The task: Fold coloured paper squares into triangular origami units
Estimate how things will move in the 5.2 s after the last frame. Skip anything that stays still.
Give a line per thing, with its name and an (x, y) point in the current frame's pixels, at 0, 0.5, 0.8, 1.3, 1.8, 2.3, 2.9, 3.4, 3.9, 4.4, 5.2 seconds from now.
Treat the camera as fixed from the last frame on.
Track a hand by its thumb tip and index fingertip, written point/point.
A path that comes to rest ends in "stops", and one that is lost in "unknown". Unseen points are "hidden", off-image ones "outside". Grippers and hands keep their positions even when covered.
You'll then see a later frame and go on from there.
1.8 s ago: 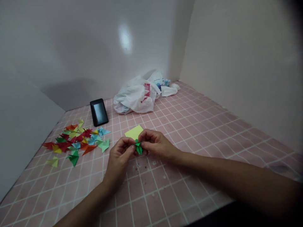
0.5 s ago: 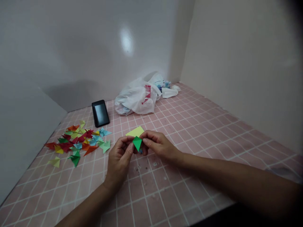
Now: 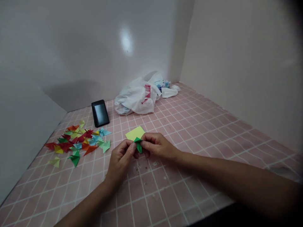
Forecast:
left hand: (137, 144)/(138, 150) (134, 143)/(133, 149) (134, 142)/(135, 151) (137, 144)/(138, 147) (138, 144)/(137, 146) (139, 146)/(135, 144) (136, 146)/(136, 145) (137, 144)/(132, 140) (136, 143)/(131, 142) (137, 144)/(134, 143) (139, 146)/(137, 145)
right hand: (139, 144)/(142, 150) (140, 146)/(136, 141) (141, 144)/(139, 146) (139, 144)/(143, 149) (137, 146)/(143, 150) (139, 144)/(141, 145) (140, 145)/(140, 145) (139, 141)/(140, 143) stops

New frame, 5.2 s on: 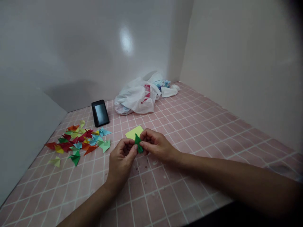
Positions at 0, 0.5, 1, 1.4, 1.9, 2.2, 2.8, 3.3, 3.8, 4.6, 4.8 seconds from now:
right hand: (139, 145)/(141, 142) (141, 144)/(141, 144) (139, 143)/(140, 142) (139, 143)/(141, 145) (141, 140)/(144, 144) (141, 140)/(145, 144) (140, 143)/(144, 149) (140, 141)/(139, 142) (138, 146)/(141, 145) stops

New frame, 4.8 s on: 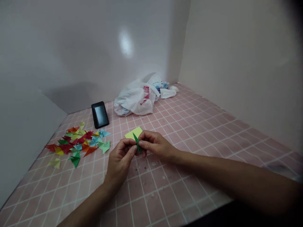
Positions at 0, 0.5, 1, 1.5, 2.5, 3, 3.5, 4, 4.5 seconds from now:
green folded origami paper: (137, 143) (136, 141) (136, 143) (136, 144) (136, 144) (137, 147) (137, 150) (138, 149) (139, 147)
left hand: (138, 146)/(136, 144) (138, 146)/(136, 147) (138, 147)/(136, 150) (136, 148)/(137, 151) (138, 148)/(135, 147) (134, 150)/(134, 148) (133, 151)/(135, 150) (133, 148)/(135, 148) (138, 147)/(136, 144)
right hand: (138, 144)/(139, 146) (138, 145)/(140, 150) (139, 145)/(140, 150) (138, 148)/(140, 149) (140, 148)/(140, 148) (140, 147)/(139, 151) (142, 149)/(141, 153) (141, 146)/(140, 146) (140, 144)/(140, 142)

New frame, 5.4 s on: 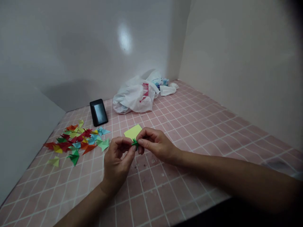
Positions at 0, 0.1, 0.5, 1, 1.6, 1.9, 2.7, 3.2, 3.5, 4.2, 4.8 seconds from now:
left hand: (134, 146)/(130, 143) (135, 146)/(131, 142) (135, 144)/(134, 144) (137, 144)/(135, 145) (136, 142)/(136, 143) (137, 143)/(136, 143) (139, 144)/(136, 145) (138, 147)/(136, 148) (138, 147)/(136, 148) (135, 144)/(134, 138) (137, 146)/(132, 140)
right hand: (136, 142)/(139, 143) (137, 142)/(139, 143) (137, 142)/(139, 144) (136, 141)/(141, 143) (138, 136)/(142, 140) (138, 136)/(142, 140) (137, 140)/(141, 142) (138, 141)/(140, 143) (142, 133)/(141, 139) (139, 141)/(138, 139) (138, 143)/(135, 139)

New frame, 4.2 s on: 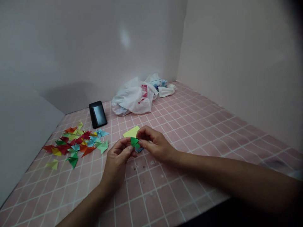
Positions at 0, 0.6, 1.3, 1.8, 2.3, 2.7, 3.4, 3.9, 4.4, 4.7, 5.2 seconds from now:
green folded origami paper: (135, 143) (136, 144) (136, 145) (136, 147) (138, 148) (137, 150) (140, 148) (136, 145) (135, 146) (135, 148) (136, 151)
left hand: (134, 146)/(133, 140) (136, 148)/(131, 141) (136, 146)/(136, 145) (133, 145)/(134, 148) (134, 145)/(135, 153) (134, 145)/(136, 155) (135, 148)/(140, 145) (132, 146)/(135, 147) (136, 147)/(135, 148) (134, 146)/(134, 146) (134, 147)/(134, 150)
right hand: (138, 143)/(137, 141) (137, 144)/(134, 141) (139, 145)/(135, 142) (136, 145)/(138, 149) (136, 143)/(142, 149) (136, 143)/(143, 151) (138, 144)/(141, 149) (135, 141)/(140, 147) (135, 145)/(138, 148) (133, 147)/(138, 150) (134, 151)/(138, 153)

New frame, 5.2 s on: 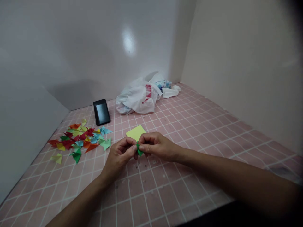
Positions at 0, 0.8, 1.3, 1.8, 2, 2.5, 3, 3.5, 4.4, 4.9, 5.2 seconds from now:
green folded origami paper: (139, 149) (139, 151) (138, 148) (139, 145) (139, 141) (140, 144) (139, 142) (146, 131) (140, 137) (129, 132) (129, 130)
left hand: (138, 145)/(137, 148) (139, 144)/(137, 151) (136, 142)/(135, 149) (136, 141)/(138, 145) (140, 144)/(138, 146) (141, 145)/(141, 152) (140, 146)/(138, 154) (137, 144)/(138, 154) (108, 151)/(107, 161) (107, 145)/(106, 145) (105, 147)/(106, 145)
right hand: (138, 149)/(142, 151) (137, 149)/(143, 151) (137, 147)/(146, 152) (140, 143)/(144, 150) (140, 142)/(145, 148) (140, 141)/(144, 146) (139, 142)/(143, 147) (145, 130)/(148, 133) (141, 137)/(142, 140) (129, 131)/(132, 134) (129, 129)/(132, 132)

